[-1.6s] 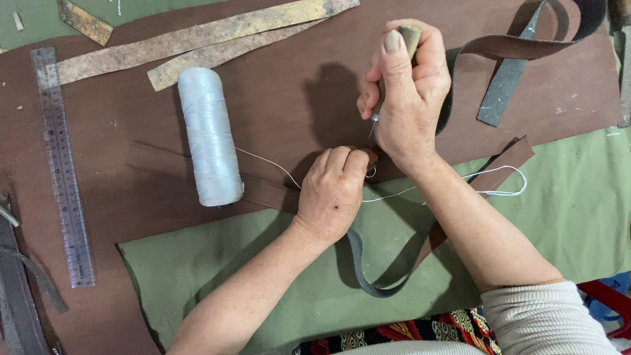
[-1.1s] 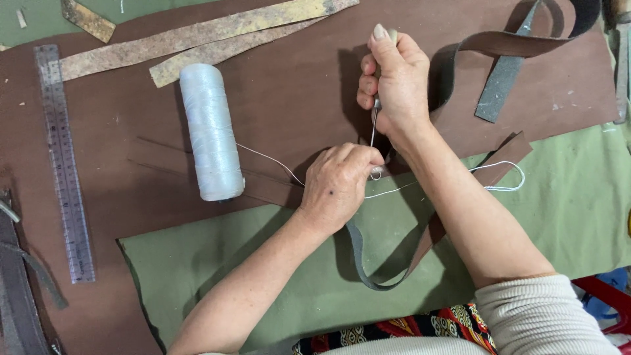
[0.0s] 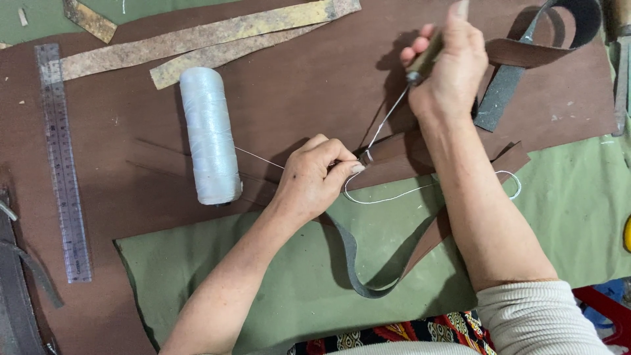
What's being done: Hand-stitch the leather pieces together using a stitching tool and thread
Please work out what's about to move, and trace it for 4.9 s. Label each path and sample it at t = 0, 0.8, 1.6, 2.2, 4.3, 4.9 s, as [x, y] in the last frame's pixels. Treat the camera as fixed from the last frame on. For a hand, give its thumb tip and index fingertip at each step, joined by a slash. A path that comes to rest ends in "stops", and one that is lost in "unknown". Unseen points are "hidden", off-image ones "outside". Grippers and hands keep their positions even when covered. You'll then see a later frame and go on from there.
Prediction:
wooden-handled stitching awl: [424, 61] [569, 56] [461, 72] stops
brown leather strap with dark backing and white stitches: [493, 51] [459, 94] [483, 122] [488, 109] [488, 123] [499, 136]
white thread: [380, 200] [372, 200] [372, 200] [372, 200] [391, 102] [417, 90]
left hand: [357, 165]/[351, 169] [353, 158]/[352, 162] [350, 157]/[352, 152] [343, 145]/[327, 150] [357, 147]/[354, 129] [340, 141]/[341, 135]
right hand: [458, 8]/[446, 25] outside/[573, 16] [363, 162]/[359, 146] [392, 146]/[390, 142] [564, 143]/[529, 85] [383, 136]/[371, 129]

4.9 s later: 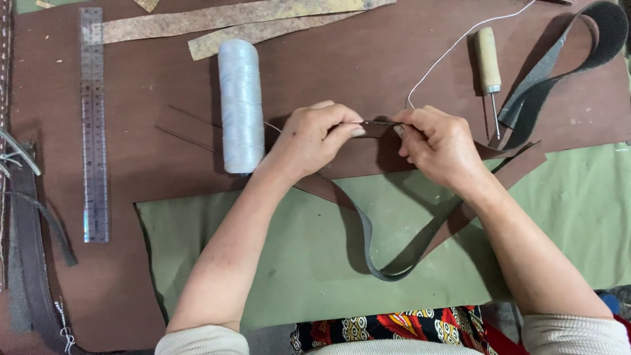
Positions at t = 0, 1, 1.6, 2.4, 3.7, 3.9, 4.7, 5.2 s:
wooden-handled stitching awl: [488, 67] [488, 67] [488, 67] [488, 67] [488, 67] [488, 67] [544, 70] [589, 155]
brown leather strap with dark backing and white stitches: [518, 133] [523, 135] [537, 130] [536, 137] [575, 109] [516, 154] [500, 158] [500, 158]
white thread: [449, 49] [449, 49] [449, 49] [449, 49] [433, 144] [440, 100] [396, 72] [396, 72]
left hand: [362, 129]/[363, 123] [359, 129]/[360, 130] [372, 135]/[376, 120] [366, 118]/[361, 116] [387, 139]/[394, 148] [388, 140]/[394, 152] [380, 138]/[388, 147] [384, 139]/[392, 152]
right hand: [402, 130]/[390, 122] [407, 144]/[398, 139] [425, 144]/[412, 135] [422, 131]/[420, 123] [453, 146]/[452, 146] [480, 57]/[484, 57] [514, 85]/[549, 66] [586, 148]/[588, 130]

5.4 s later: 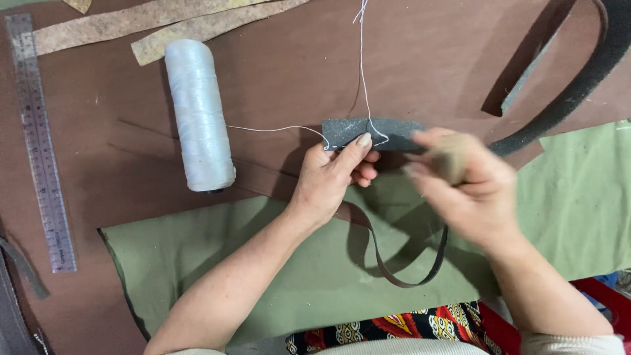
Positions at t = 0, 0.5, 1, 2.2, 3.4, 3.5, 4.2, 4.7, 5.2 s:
wooden-handled stitching awl: [449, 163] [427, 141] [445, 125] [570, 95] [473, 113] [472, 113] [433, 114] [403, 112] [408, 120]
brown leather strap with dark backing and white stitches: [518, 140] [525, 133] [530, 105] [467, 133] [542, 112] [541, 112] [525, 112] [509, 118] [510, 125]
left hand: [367, 138]/[374, 151] [376, 133]/[378, 149] [385, 150]/[352, 96] [385, 153]/[382, 172] [389, 159]/[390, 177] [389, 159]/[390, 177] [393, 166]/[406, 155] [395, 174]/[406, 162] [391, 165]/[402, 151]
right hand: [418, 169]/[423, 146] [406, 146]/[411, 133] [410, 146]/[414, 145] [548, 93]/[507, 105] [472, 90]/[443, 116] [471, 91]/[441, 117] [435, 101]/[408, 117] [399, 128]/[399, 140] [430, 164]/[409, 142]

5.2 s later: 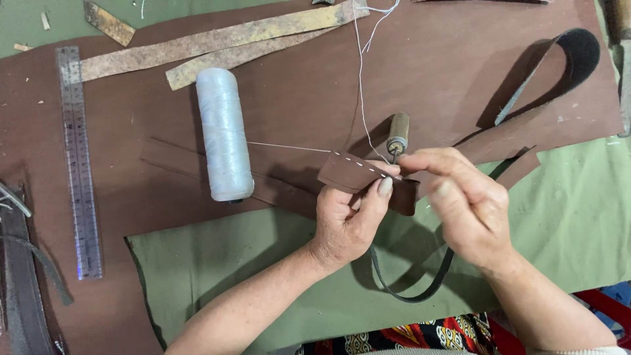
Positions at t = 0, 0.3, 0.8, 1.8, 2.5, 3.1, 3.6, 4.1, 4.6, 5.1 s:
wooden-handled stitching awl: [397, 138] [397, 132] [399, 130] [397, 141] [413, 140] [411, 141] [407, 160] [442, 134] [437, 194] [439, 188]
brown leather strap with dark backing and white stitches: [493, 143] [487, 137] [484, 133] [484, 140] [504, 140] [499, 145] [516, 155] [533, 152] [513, 183] [523, 193]
left hand: [387, 180]/[397, 167] [392, 175]/[407, 164] [385, 161]/[403, 159] [385, 170]/[401, 165] [397, 163]/[417, 159] [391, 191]/[396, 169] [384, 200]/[388, 175] [393, 213]/[399, 190] [372, 190]/[372, 192] [370, 170]/[374, 176]
right hand: [423, 179]/[403, 159] [398, 179]/[394, 164] [404, 170]/[399, 157] [401, 172]/[395, 166] [415, 171]/[407, 163] [418, 177]/[404, 162] [403, 164]/[398, 147] [429, 138]/[422, 138] [426, 193]/[414, 172] [419, 193]/[423, 174]

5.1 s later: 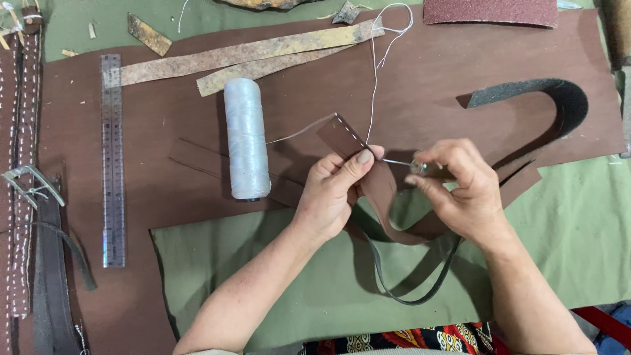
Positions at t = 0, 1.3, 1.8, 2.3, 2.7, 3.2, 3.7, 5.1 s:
wooden-handled stitching awl: [432, 171] [413, 182] [425, 168] [430, 200] [424, 173] [414, 183] [477, 136] [410, 202]
brown leather strap with dark backing and white stitches: [508, 170] [508, 173] [507, 169] [502, 167] [503, 168] [500, 171] [438, 198] [444, 173]
left hand: [367, 149]/[371, 156] [359, 153]/[368, 153] [367, 156]/[373, 157] [368, 158]/[375, 158] [375, 162]/[376, 164] [369, 158]/[372, 160] [354, 169]/[365, 175] [375, 156]/[370, 152]
right hand: [414, 177]/[417, 156] [406, 195]/[412, 174] [408, 179]/[422, 155] [423, 175]/[422, 204] [404, 183]/[418, 150] [415, 184]/[397, 175] [467, 140]/[479, 129] [408, 205]/[400, 186]

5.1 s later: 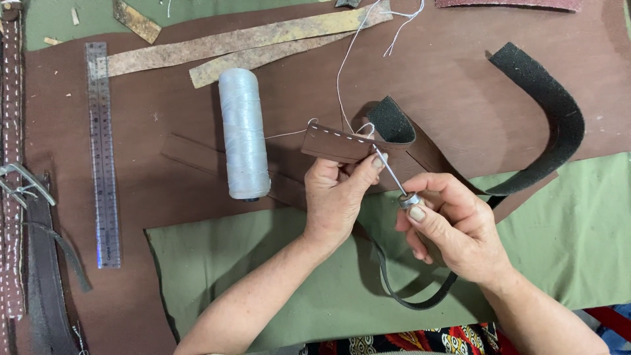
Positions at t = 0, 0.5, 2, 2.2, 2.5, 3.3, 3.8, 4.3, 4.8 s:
wooden-handled stitching awl: [416, 209] [418, 215] [399, 187] [390, 175] [397, 179] [403, 177] [402, 181] [402, 185] hidden
brown leather strap with dark backing and white stitches: [454, 177] [447, 170] [468, 191] [469, 198] [490, 207] [472, 138] [470, 143] [471, 149] [467, 124]
left hand: [380, 157]/[374, 154] [379, 160]/[371, 142] [377, 163]/[377, 165] [369, 158]/[370, 164] [373, 162]/[377, 172] [364, 175]/[390, 182] [383, 161]/[401, 180] [395, 168]/[405, 182] [398, 159]/[411, 167]
right hand: [414, 212]/[406, 191] [418, 208]/[405, 191] [385, 201]/[394, 177] [375, 181]/[381, 162] [411, 136]/[382, 163] [404, 136]/[401, 170] [405, 153]/[400, 173] [414, 152]/[406, 174] [443, 141]/[422, 162]

